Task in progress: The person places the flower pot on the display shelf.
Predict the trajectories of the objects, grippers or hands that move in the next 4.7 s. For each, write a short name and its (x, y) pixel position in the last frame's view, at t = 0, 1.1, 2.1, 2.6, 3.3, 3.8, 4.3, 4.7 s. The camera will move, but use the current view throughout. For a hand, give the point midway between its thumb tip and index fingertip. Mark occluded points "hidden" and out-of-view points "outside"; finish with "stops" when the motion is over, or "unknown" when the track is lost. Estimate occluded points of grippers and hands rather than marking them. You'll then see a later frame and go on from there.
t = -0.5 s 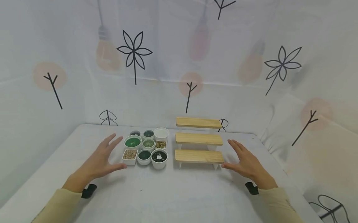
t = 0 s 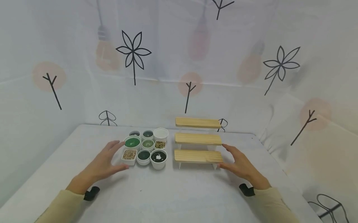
square white pot with pebbles: (129, 157) (129, 157) (129, 157) (128, 157) (132, 152) (158, 139) (187, 124) (201, 118)
left hand: (131, 156) (134, 157) (136, 156) (135, 156) (138, 151) (165, 138) (193, 124) (208, 118)

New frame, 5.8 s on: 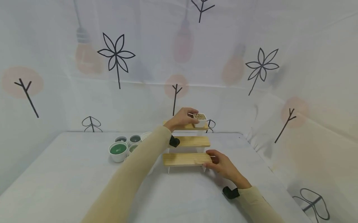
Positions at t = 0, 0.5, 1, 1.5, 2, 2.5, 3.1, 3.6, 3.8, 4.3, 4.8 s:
small round white pot with dark green filling: (128, 165) (128, 165) (128, 165) (128, 165) (128, 165) (126, 163) (127, 163) (126, 164) (126, 164) (124, 159) (132, 150)
left hand: (204, 117) (192, 116) (169, 134) (148, 148) (138, 156) (137, 160) (136, 162) (136, 163) (136, 163) (133, 159) (141, 149)

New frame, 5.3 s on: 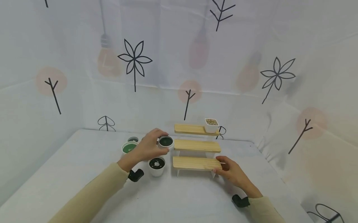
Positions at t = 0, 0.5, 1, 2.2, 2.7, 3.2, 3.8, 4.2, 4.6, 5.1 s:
small round white pot with dark green filling: (166, 142) (182, 136) (192, 129) (198, 124) stops
left hand: (173, 143) (189, 136) (199, 128) (205, 122) (199, 122) (189, 135) (171, 152) (168, 156) (167, 159) (166, 162)

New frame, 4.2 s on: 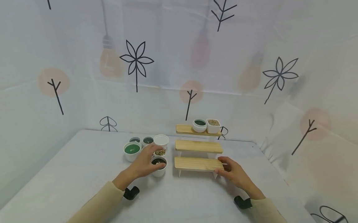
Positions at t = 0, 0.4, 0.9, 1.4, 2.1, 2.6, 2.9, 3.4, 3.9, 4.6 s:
tall white pot with white-spotted dark filling: (159, 167) (159, 167) (159, 166) (159, 166) (159, 166) (159, 165) (159, 164) (162, 158) (168, 151) (180, 129)
left hand: (169, 157) (168, 160) (168, 163) (166, 165) (166, 165) (166, 164) (167, 163) (170, 156) (176, 149) (187, 128)

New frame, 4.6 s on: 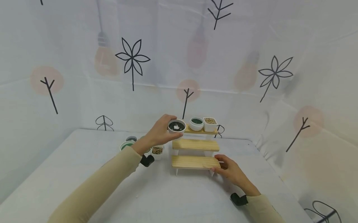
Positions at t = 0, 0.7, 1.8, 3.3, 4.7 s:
tall white pot with white-spotted dark filling: (177, 128) (181, 122) stops
large round white pot with bright green filling: (126, 147) (126, 147) (126, 147) (126, 147) (132, 151)
left hand: (184, 127) (188, 119) (189, 118) (156, 148) (138, 149)

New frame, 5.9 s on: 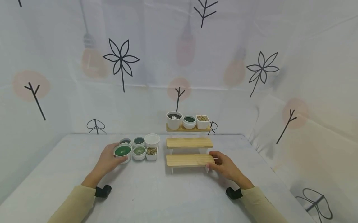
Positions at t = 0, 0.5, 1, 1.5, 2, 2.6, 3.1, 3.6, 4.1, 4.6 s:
large round white pot with bright green filling: (123, 152) (122, 151) (126, 146) (147, 144) (168, 143) (188, 140) (198, 138) (202, 137) stops
left hand: (126, 151) (126, 148) (131, 144) (153, 143) (174, 142) (194, 139) (204, 136) (208, 134) stops

